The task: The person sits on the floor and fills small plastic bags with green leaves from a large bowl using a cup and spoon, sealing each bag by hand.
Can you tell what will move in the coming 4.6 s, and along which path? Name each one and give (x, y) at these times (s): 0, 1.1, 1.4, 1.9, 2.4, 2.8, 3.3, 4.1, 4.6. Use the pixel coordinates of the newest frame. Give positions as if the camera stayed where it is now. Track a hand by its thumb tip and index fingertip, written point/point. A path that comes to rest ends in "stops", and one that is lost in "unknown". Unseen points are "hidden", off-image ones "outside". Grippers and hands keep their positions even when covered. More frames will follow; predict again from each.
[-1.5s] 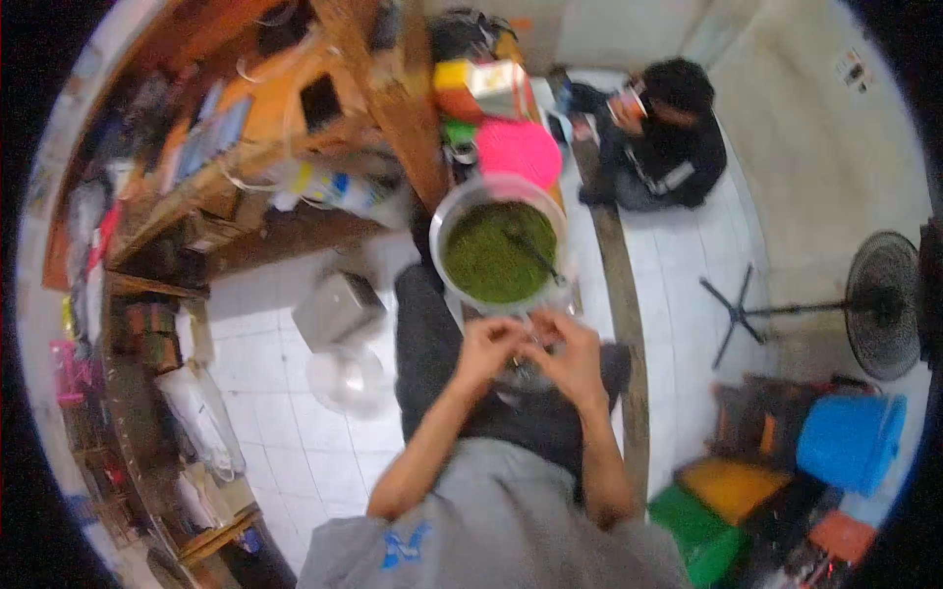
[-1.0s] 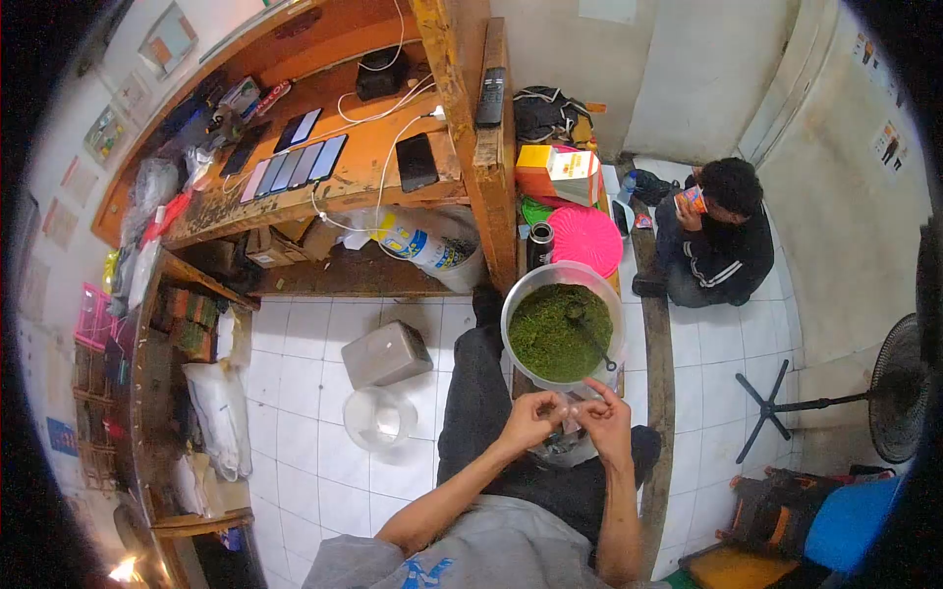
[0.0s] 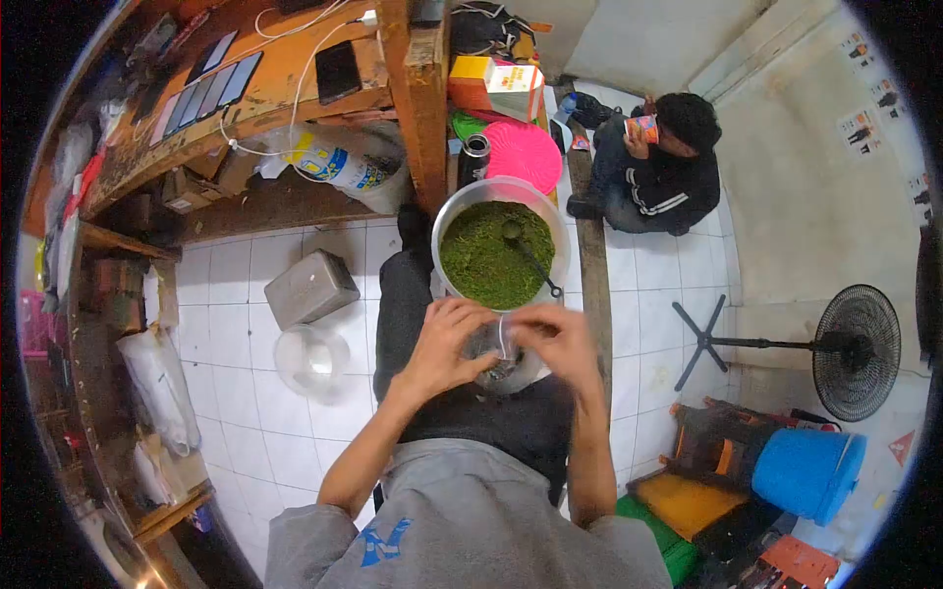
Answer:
black long-handled spoon: (530, 258) (524, 236) (502, 262) (498, 277) (504, 278) (537, 255) (550, 249) (530, 276) (530, 276)
small clear zip bag: (489, 339) (441, 321) (427, 315) (417, 311) (437, 266) (492, 242) (493, 242) (512, 267) (520, 314)
left hand: (495, 358)/(495, 316) (460, 344)/(440, 299) (446, 339)/(424, 295) (435, 332)/(413, 289) (455, 287)/(432, 246) (506, 260)/(487, 226) (508, 258)/(487, 226) (506, 259)/(509, 258) (517, 307)/(517, 306)
right hand: (512, 335)/(512, 317) (540, 263)/(539, 256) (531, 274)/(528, 268) (519, 290)/(517, 287) (521, 288)/(515, 283) (549, 280)/(546, 268) (553, 279)/(550, 265) (542, 279)/(541, 263) (534, 312)/(543, 291)

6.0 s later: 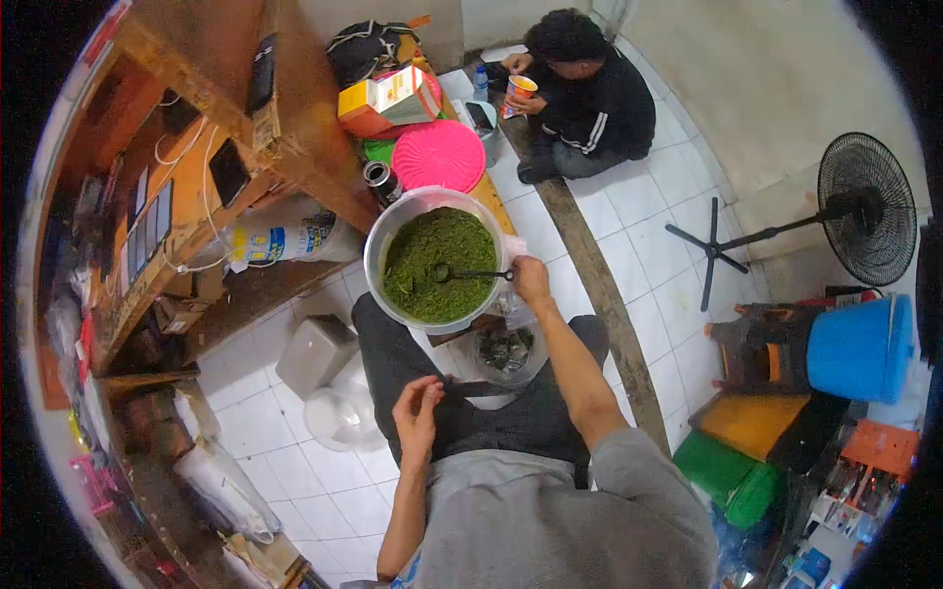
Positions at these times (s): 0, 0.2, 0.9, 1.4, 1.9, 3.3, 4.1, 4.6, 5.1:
black long-handled spoon: (471, 274) (471, 274) (471, 274) (471, 274) (471, 274) (440, 282) (472, 262) (449, 288) (450, 279)
small clear zip bag: (513, 299) (531, 284) (477, 344) (478, 355) (475, 338) (417, 360) (383, 358) (381, 360) (367, 309)
left hand: (433, 385)/(436, 378) (458, 375)/(461, 366) (471, 338)/(477, 340) (474, 347)/(474, 354) (449, 345)/(446, 336) (436, 367)/(409, 332) (401, 370)/(366, 338) (400, 373)/(364, 341) (385, 318)/(352, 287)
right hand: (519, 269)/(515, 263) (546, 268)/(545, 271) (497, 337)/(502, 320) (482, 343)/(480, 332) (489, 334)/(489, 315) (442, 312)/(440, 298) (484, 270)/(490, 272) (466, 301)/(467, 297) (470, 289)/(462, 281)

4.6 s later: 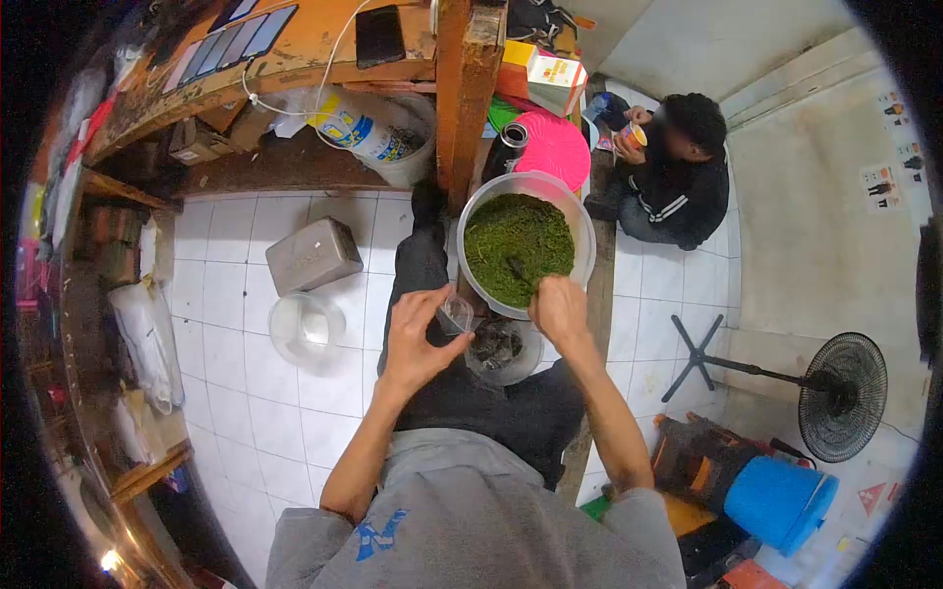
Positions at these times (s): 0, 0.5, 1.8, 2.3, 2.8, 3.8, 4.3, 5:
black long-handled spoon: (523, 275) (536, 270) (543, 287) stops
small clear zip bag: (454, 314) (474, 259) (548, 260) (557, 323) (533, 358) hidden hidden hidden
small clear zip bag: hidden hidden hidden hidden hidden (549, 305) (570, 303) (588, 351)
left hand: (464, 335)/(449, 287) (485, 277)/(473, 230) (543, 259)/(538, 233) (554, 315)/(552, 311) (520, 362)/(519, 332) (479, 366)/(478, 346) (523, 368)/(523, 352) (573, 351)/(573, 351)
right hand: (541, 298)/(541, 294) (558, 291)/(550, 279) (566, 273)/(568, 263) (573, 323)/(584, 310) (541, 363)/(550, 355) (558, 288)/(562, 284) (589, 294)/(584, 289) (624, 349)/(622, 345)

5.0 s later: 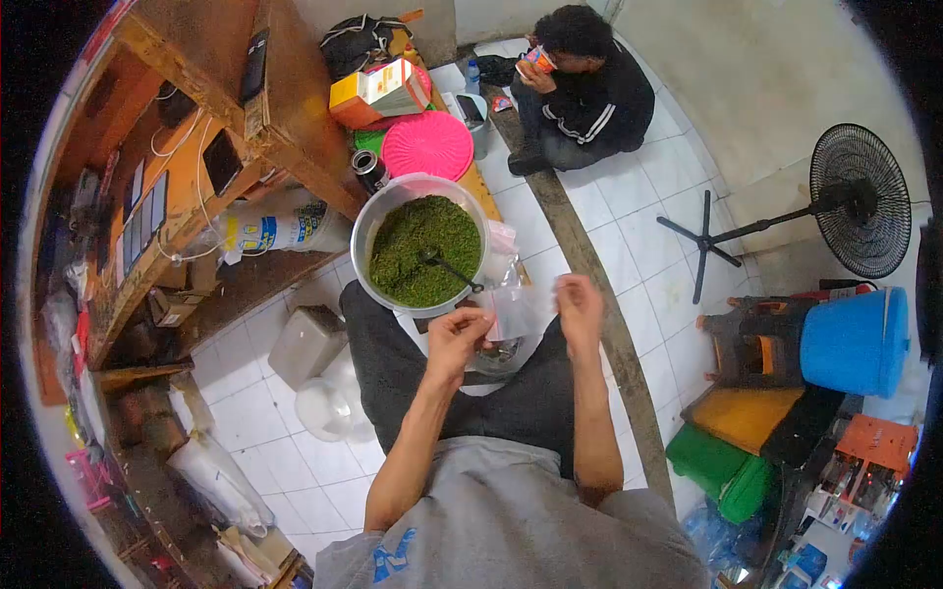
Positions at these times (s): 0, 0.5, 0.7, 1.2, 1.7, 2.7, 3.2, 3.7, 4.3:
black long-handled spoon: (451, 269) (451, 269) (451, 269) (451, 269) (451, 269) (451, 269) (426, 263) (426, 267) (412, 284)
small clear zip bag: (508, 311) (482, 331) (487, 317) (467, 309) (444, 343) (420, 330) (393, 342) (354, 348) (345, 337)
left hand: (491, 319)/(494, 318) (459, 324)/(460, 330) (436, 330)/(435, 346) (459, 327)/(461, 321) (440, 337)/(442, 343) (417, 347)/(389, 303) (412, 354)/(385, 316) (372, 359)/(343, 327) (364, 344)/(335, 314)
right hand: (554, 288)/(553, 285) (510, 316)/(505, 310) (510, 310)/(510, 305) (464, 332)/(468, 325) (449, 330)/(451, 334) (453, 341)/(447, 321) (446, 277)/(447, 266) (464, 256)/(452, 248) (441, 280)/(436, 272)

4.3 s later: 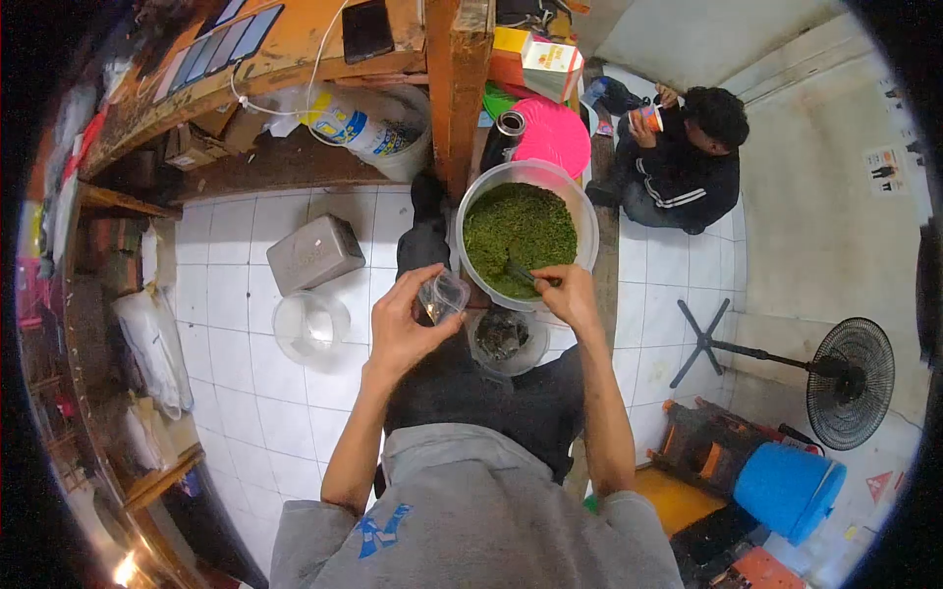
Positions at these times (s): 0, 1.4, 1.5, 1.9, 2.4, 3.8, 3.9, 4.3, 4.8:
black long-handled spoon: (525, 275) hidden hidden (609, 274) stops
small clear zip bag: (441, 297) (540, 230) (535, 238) (559, 271) (550, 350) hidden hidden hidden hidden
small clear zip bag: hidden hidden hidden hidden hidden (521, 313) (524, 316) (520, 312) (546, 320)
left hand: (460, 315)/(441, 268) (531, 244)/(506, 188) (533, 244)/(516, 200) (552, 260)/(550, 259) (499, 265)/(513, 255) (521, 316)/(520, 321) (524, 317)/(521, 322) (525, 321)/(522, 325) (521, 324)/(518, 312)
right hand: (542, 282)/(537, 271) (559, 239)/(561, 230) (563, 249)/(564, 240) (575, 275)/(586, 260) (553, 343)/(565, 330) (535, 323)/(558, 293) (520, 337)/(538, 305) (536, 325)/(538, 308) (556, 315)/(558, 304)

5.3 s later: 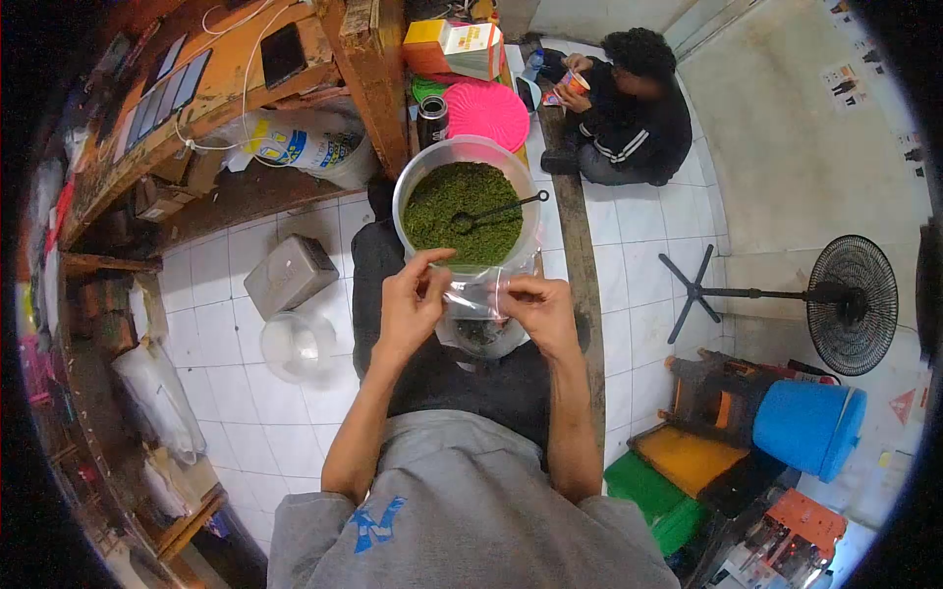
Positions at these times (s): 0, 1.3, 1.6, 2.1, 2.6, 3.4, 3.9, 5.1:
black long-handled spoon: (498, 209) (453, 245) (462, 236) (504, 204) hidden hidden (477, 243) (477, 243)
small clear zip bag: (474, 296) (386, 283) (387, 257) (465, 200) (454, 203) (490, 234) (506, 335) hidden
left hand: (456, 286)/(446, 254) (402, 303)/(375, 257) (408, 270)/(382, 227) (477, 215)/(456, 180) (468, 219)/(442, 179) (487, 225)/(489, 226) (499, 326)/(496, 317) (497, 303)/(497, 288)
right hand: (497, 299)/(500, 289) (478, 252)/(475, 247) (488, 246)/(482, 241) (524, 234)/(520, 218) (485, 213)/(483, 199) (505, 234)/(514, 217) (512, 331)/(521, 319) (561, 263)/(559, 261)

